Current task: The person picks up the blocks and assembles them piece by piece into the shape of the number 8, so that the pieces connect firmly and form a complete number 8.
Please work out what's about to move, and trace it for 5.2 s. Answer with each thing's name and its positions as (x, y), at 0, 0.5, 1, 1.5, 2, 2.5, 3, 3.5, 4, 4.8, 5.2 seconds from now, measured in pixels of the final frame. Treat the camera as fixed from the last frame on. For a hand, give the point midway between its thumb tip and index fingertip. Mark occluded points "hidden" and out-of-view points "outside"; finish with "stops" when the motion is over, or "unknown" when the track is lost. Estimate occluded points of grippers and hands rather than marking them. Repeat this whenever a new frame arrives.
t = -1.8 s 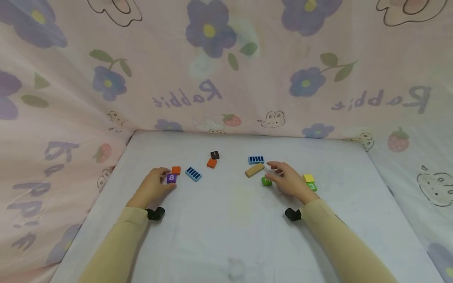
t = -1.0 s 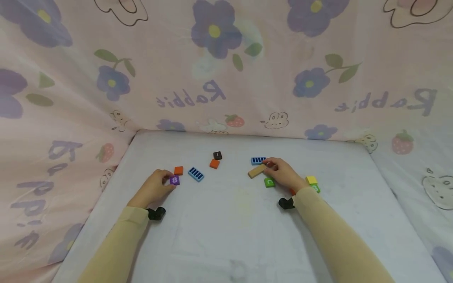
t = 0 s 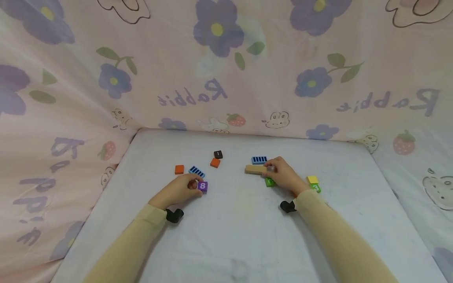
purple number 8 block: (202, 186) (214, 189) (215, 183) (215, 184) stops
long plain wooden block: (256, 169) (242, 180) (235, 191) stops
left hand: (204, 190) (215, 192) (216, 186) (215, 187) (217, 188) (218, 188) (219, 188) (218, 187) (218, 186) (183, 168) (179, 172)
right hand: (265, 171) (252, 182) (244, 194) stops

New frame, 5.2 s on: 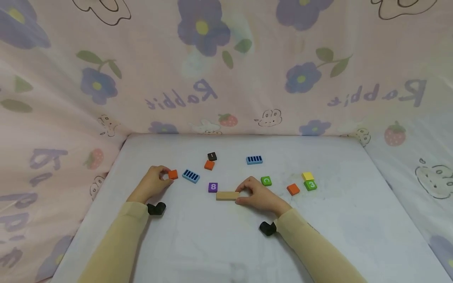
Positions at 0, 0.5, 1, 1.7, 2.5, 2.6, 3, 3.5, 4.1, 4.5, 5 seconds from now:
orange square block: (173, 175) (171, 175) (197, 190) (216, 203) (216, 203) (216, 203) (216, 203) (216, 203) (216, 203) (215, 200) (214, 199)
left hand: (171, 177) (170, 178) (195, 194) (215, 206) (215, 208) (215, 207) (211, 188) (215, 185) (216, 202) stops

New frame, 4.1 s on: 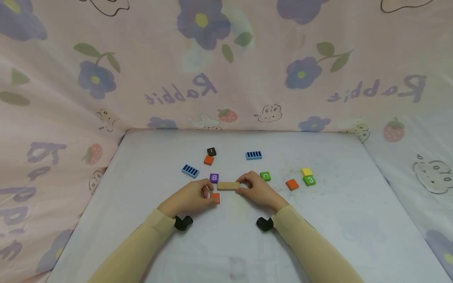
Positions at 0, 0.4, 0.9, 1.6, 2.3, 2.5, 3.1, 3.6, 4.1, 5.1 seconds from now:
green block with round symbol: (265, 176) (265, 176) (265, 176) (265, 176) (265, 176) (265, 176) (264, 177) (248, 177) (243, 178) (242, 177)
right hand: (238, 187) (238, 187) (238, 187) (254, 181) (281, 179) (275, 179) (269, 178) (253, 179) (248, 182) (247, 181)

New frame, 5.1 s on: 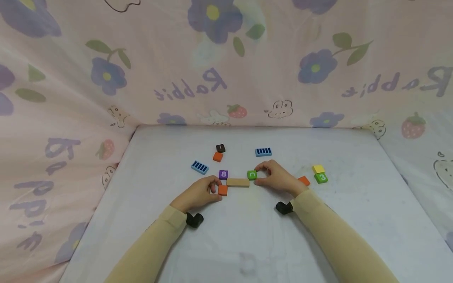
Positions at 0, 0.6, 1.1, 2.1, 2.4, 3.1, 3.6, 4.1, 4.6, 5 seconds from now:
orange square block: (304, 182) (303, 182) (303, 182) (302, 183) (300, 182) (264, 188) (255, 191) stops
right hand: (257, 178) (282, 176) (305, 179) (306, 185) (305, 185) (268, 191) (257, 194) (258, 194) unknown

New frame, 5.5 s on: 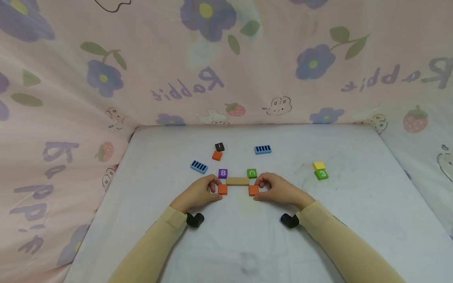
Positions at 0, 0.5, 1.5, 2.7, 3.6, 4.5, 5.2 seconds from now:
green number 3 block: (321, 174) (321, 174) (321, 174) (321, 174) (319, 175) (318, 176) (281, 171)
right hand: (258, 193) (257, 193) (258, 193) (259, 193) (323, 173) (323, 178) (285, 173)

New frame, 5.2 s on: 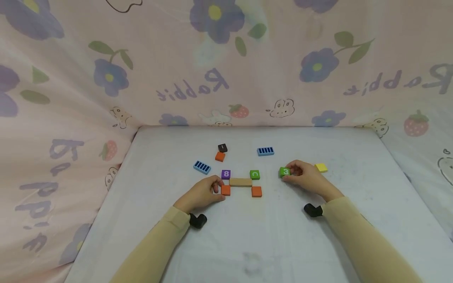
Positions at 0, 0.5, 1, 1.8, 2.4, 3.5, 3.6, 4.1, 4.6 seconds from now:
green number 3 block: (285, 172) (262, 164) (259, 164) (252, 165) stops
left hand: (226, 193) (226, 194) (226, 194) (226, 194) (226, 193) (220, 157) stops
right hand: (288, 175) (265, 166) (264, 165) (256, 163) stops

